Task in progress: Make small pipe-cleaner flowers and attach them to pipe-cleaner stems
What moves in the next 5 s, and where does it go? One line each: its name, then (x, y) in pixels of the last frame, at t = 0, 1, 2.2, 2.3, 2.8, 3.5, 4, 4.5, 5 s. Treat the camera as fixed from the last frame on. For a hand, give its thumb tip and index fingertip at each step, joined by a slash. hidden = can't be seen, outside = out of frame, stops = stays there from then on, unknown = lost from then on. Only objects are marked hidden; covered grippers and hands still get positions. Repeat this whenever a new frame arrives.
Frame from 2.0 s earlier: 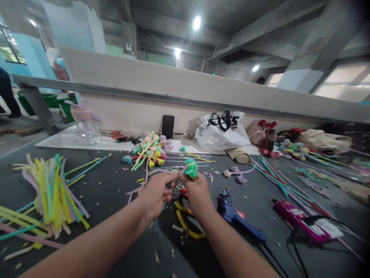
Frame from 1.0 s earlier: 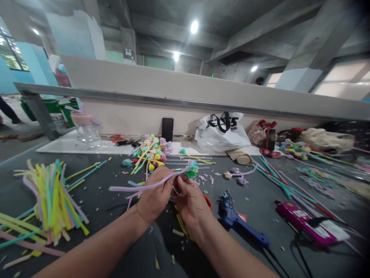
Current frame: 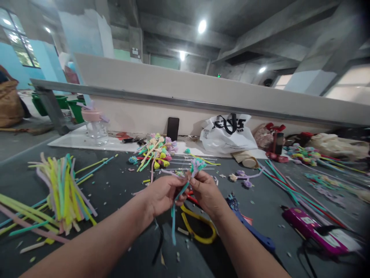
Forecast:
green and lilac pipe-cleaner flower sprig with teal and purple stems: (192, 173) (196, 171) (197, 173) (194, 171) (187, 174) (188, 175) (185, 178) (186, 177) (192, 169)
left hand: (189, 182)/(191, 184) (185, 178)/(185, 181) (189, 183)/(188, 184) (189, 183)/(188, 187) (190, 178)/(186, 161) (187, 173)/(183, 159) (183, 178)/(187, 171) (181, 179)/(189, 168) (191, 174)/(190, 170)
right hand: (189, 179)/(188, 177) (185, 176)/(187, 176) (186, 176)/(185, 179) (188, 175)/(188, 178) (186, 182)/(189, 187) (187, 180)/(190, 185) (183, 182)/(189, 189) (186, 180)/(192, 187) (195, 173)/(198, 178)

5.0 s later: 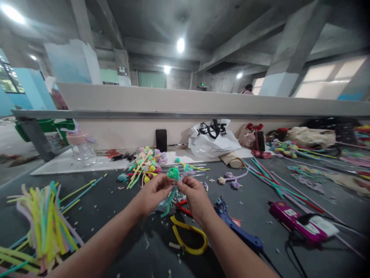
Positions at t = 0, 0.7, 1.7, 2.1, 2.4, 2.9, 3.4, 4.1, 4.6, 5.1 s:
green and lilac pipe-cleaner flower sprig with teal and purple stems: (175, 180) (182, 182) (192, 177) (186, 184) (187, 182) (182, 169) (189, 175) (186, 174) (182, 185) (182, 186)
left hand: (174, 185)/(174, 181) (185, 184)/(184, 191) (177, 184)/(181, 189) (185, 186)/(179, 192) (185, 186)/(180, 194) (172, 181)/(173, 187) (177, 189)/(179, 193) (176, 182)/(179, 188) unknown
right hand: (177, 183)/(182, 187) (183, 182)/(184, 184) (184, 180)/(185, 183) (183, 183)/(184, 184) (184, 183)/(184, 184) (179, 181)/(180, 180) (180, 179)/(183, 187) stops

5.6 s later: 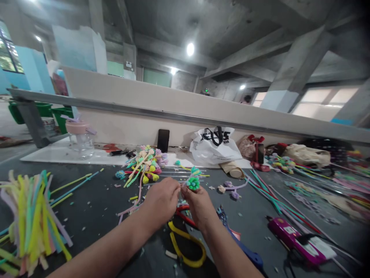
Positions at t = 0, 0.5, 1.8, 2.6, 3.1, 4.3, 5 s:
green and lilac pipe-cleaner flower sprig with teal and purple stems: (191, 184) (192, 185) (186, 184) (189, 184) (219, 181) (203, 184) (190, 186)
teal pipe-cleaner flower on a yellow stem: (183, 167) (183, 167) (183, 167) (183, 167) (183, 167) hidden (162, 176)
left hand: (177, 189)/(179, 195) (180, 190)/(178, 197) (181, 190)/(180, 198) (184, 195)/(180, 201) (174, 200)/(171, 203) unknown
right hand: (183, 187)/(185, 190) (182, 187)/(184, 190) (183, 186)/(182, 187) (186, 182)/(187, 188) (216, 174)/(215, 179) (202, 180)/(199, 184) (189, 183)/(188, 190)

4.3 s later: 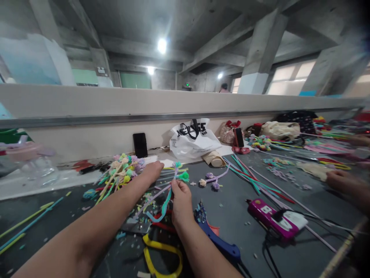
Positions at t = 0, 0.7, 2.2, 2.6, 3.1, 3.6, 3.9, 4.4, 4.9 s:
green and lilac pipe-cleaner flower sprig with teal and purple stems: (175, 184) (158, 190) (131, 204) (132, 203) (131, 204) (132, 201) (140, 198) stops
teal pipe-cleaner flower on a yellow stem: hidden (126, 187) (114, 203) (122, 202) (122, 205) (121, 210) (131, 204) stops
right hand: (172, 180)/(171, 185) (156, 188)/(157, 194) (127, 204)/(128, 207) (126, 204)/(127, 206) (123, 209)/(129, 204) (124, 212)/(125, 212) (129, 204)/(130, 206) unknown

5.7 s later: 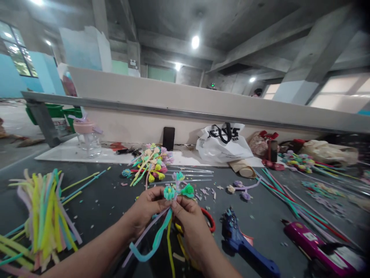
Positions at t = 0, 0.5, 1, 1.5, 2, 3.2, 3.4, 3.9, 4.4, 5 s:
right hand: (171, 202)/(168, 199) (169, 201)/(169, 210) (172, 199)/(171, 207) (171, 199)/(172, 202) (172, 199)/(172, 202) (173, 200)/(171, 201) (174, 199)/(173, 204) (172, 201)/(175, 206) stops

